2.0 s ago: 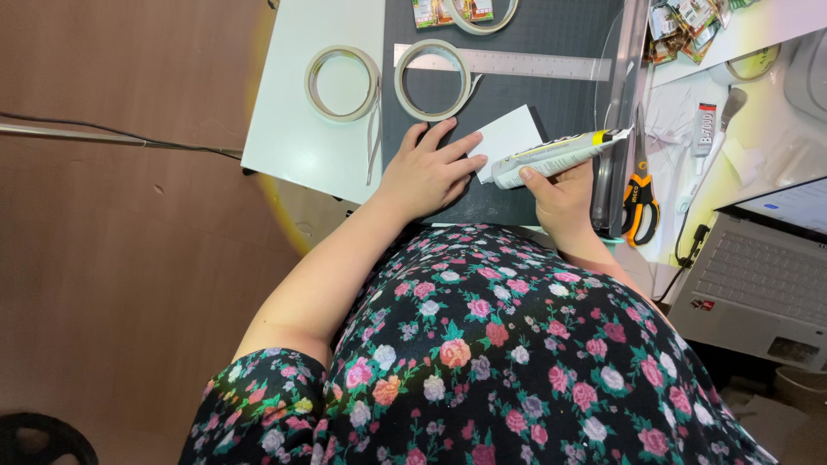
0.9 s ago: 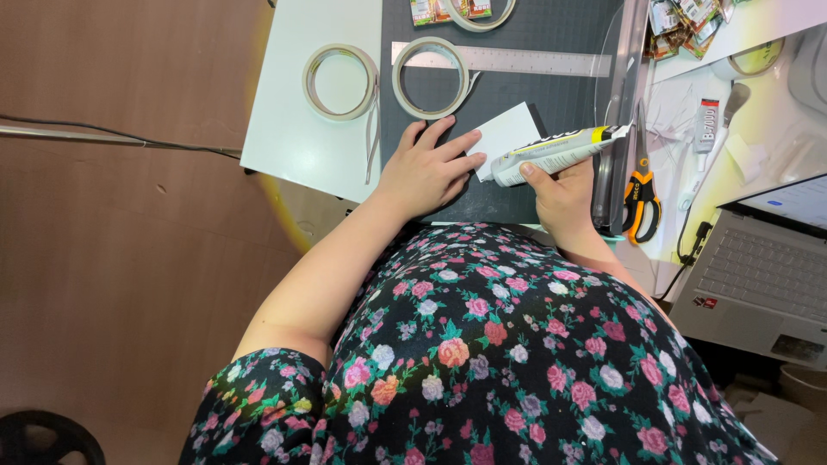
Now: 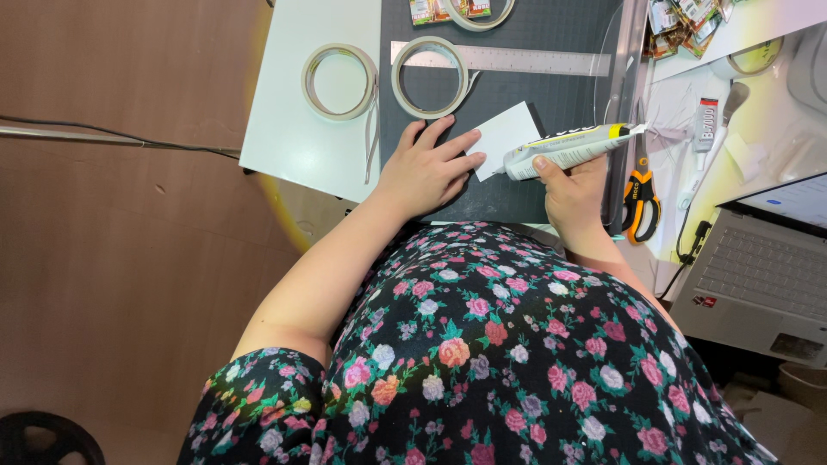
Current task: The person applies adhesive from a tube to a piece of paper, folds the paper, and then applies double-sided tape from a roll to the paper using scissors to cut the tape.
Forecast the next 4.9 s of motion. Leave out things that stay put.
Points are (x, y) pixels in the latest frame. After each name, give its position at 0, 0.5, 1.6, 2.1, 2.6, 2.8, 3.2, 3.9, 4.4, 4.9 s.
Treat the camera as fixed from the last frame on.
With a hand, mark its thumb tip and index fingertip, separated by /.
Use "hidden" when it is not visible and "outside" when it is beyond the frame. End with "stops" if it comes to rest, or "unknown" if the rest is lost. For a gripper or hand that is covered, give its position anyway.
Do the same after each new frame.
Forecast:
white and yellow E7000 glue tube: (569, 149) (578, 146) (603, 139) (595, 143) (578, 152) (587, 149) (596, 148) (669, 137) (594, 164) (576, 123)
right hand: (534, 156)/(563, 135) (543, 150)/(578, 130) (574, 142)/(613, 122) (565, 146)/(597, 130) (544, 160)/(576, 143) (549, 153)/(581, 136) (559, 149)/(595, 133) (647, 138)/(663, 129) (590, 195)/(609, 157) (567, 143)/(561, 137)

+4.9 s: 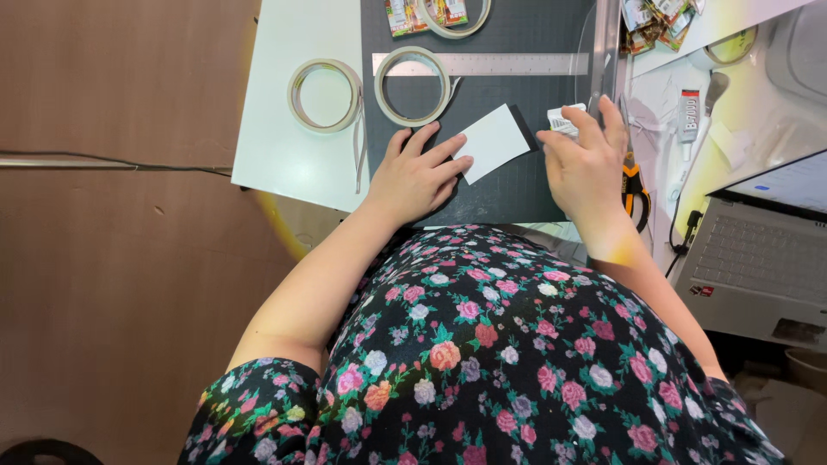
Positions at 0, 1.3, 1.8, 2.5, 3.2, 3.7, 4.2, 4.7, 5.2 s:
small printed paper with white back: (492, 143) (479, 149) stops
left hand: (454, 177)/(467, 159) (453, 176)/(464, 160) (465, 179)/(482, 143) stops
right hand: (551, 141)/(545, 135) (501, 152)/(501, 148) (501, 156)/(500, 150) (497, 158)/(499, 152) (514, 171)/(496, 165) (514, 166)/(495, 148) (505, 153)/(489, 131) (502, 148)/(482, 121) (522, 162)/(499, 139)

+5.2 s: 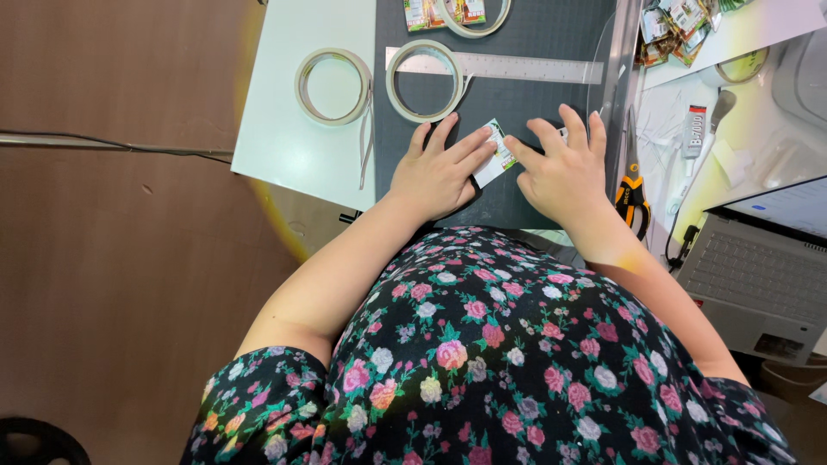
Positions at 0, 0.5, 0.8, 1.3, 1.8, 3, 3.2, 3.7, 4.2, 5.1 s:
white and yellow E7000 glue tube: (565, 136) (565, 136) (565, 136) (565, 136) (565, 136) (565, 136) (565, 136) (565, 136) (565, 136) (571, 180)
right hand: (534, 166)/(512, 142) (542, 175)/(521, 161) (531, 185)/(509, 168) (536, 177)/(519, 163) (533, 179)/(520, 162) (514, 146)/(496, 121) (528, 156)/(514, 149) (525, 174)/(514, 153) (579, 181)/(588, 145) (561, 206)/(598, 169)

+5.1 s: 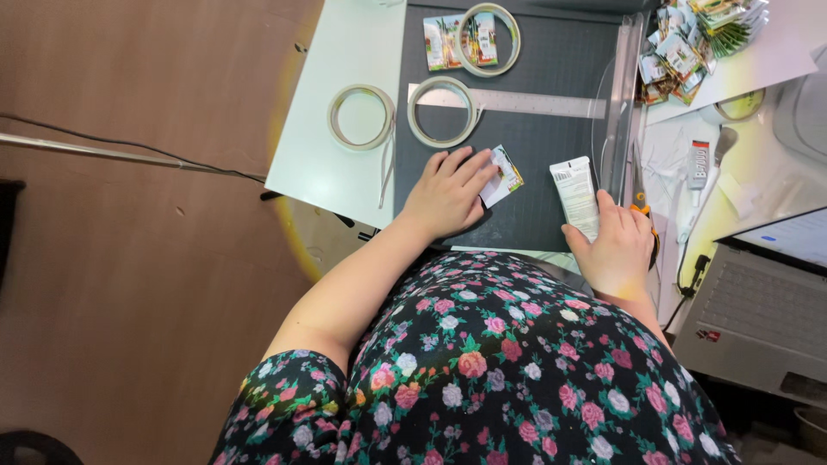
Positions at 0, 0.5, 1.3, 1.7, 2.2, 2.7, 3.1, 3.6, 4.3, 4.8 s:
white and yellow E7000 glue tube: (578, 203) (604, 174) (558, 159) (557, 160) (558, 162) (561, 164) (564, 169) (571, 177) (579, 194) (586, 200)
right hand: (569, 229)/(604, 194) (600, 188)/(601, 170) (525, 166)/(569, 149) (528, 164)/(566, 150) (532, 162)/(564, 153) (534, 165)/(567, 156) (539, 170)/(569, 161) (544, 177)/(576, 168) (552, 195)/(588, 186) (557, 199)/(593, 191)

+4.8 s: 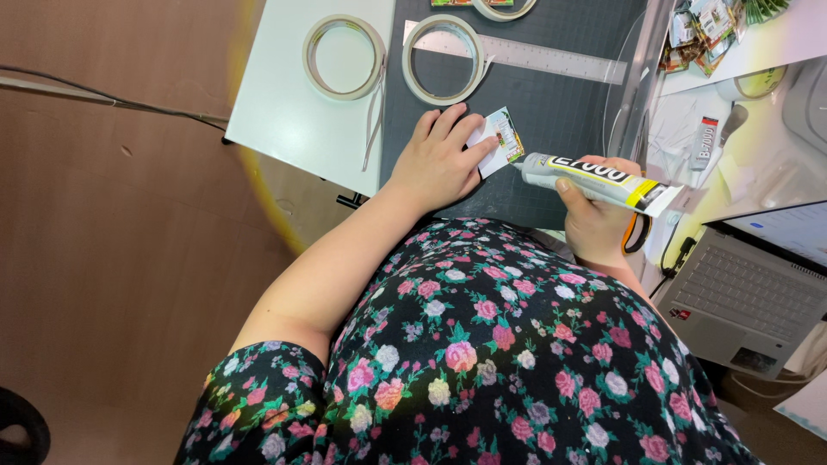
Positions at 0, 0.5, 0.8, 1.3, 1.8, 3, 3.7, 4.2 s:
white and yellow E7000 glue tube: (596, 181) (593, 177) (589, 170) (583, 151) (571, 131) (606, 132) stops
left hand: (471, 161)/(491, 141) (472, 161)/(490, 140) (473, 161)/(491, 140) (473, 162)/(490, 141) (474, 163)/(490, 141) (456, 192)/(471, 163) (476, 192)/(503, 156) (477, 188)/(500, 159)
right hand: (562, 176)/(604, 170) (556, 174)/(600, 165) (557, 168)/(598, 158) (551, 151)/(587, 138) (545, 131)/(584, 119) (513, 137)/(504, 130) stops

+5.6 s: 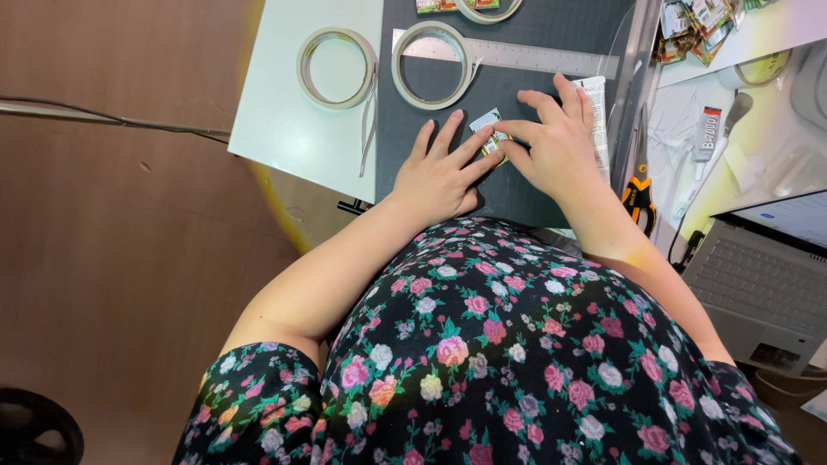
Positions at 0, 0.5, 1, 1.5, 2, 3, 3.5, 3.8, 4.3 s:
small printed paper with white back: (492, 137) (491, 138) (493, 138) (493, 138) (497, 142) (492, 137) (505, 149) (515, 156) (518, 159)
left hand: (475, 188)/(502, 150) (474, 189)/(502, 152) (475, 189)/(499, 154) (475, 186)/(501, 153) (476, 190)/(488, 126) (474, 168)/(482, 121) (489, 158)/(485, 108) (501, 171)/(500, 136) (503, 172)/(507, 142)
right hand: (502, 140)/(497, 127) (493, 121)/(500, 125) (500, 117)/(500, 115) (500, 116)/(501, 116) (500, 117)/(501, 118) (487, 159)/(507, 124) (506, 164)/(551, 110) (518, 164)/(557, 116) (515, 168)/(553, 121)

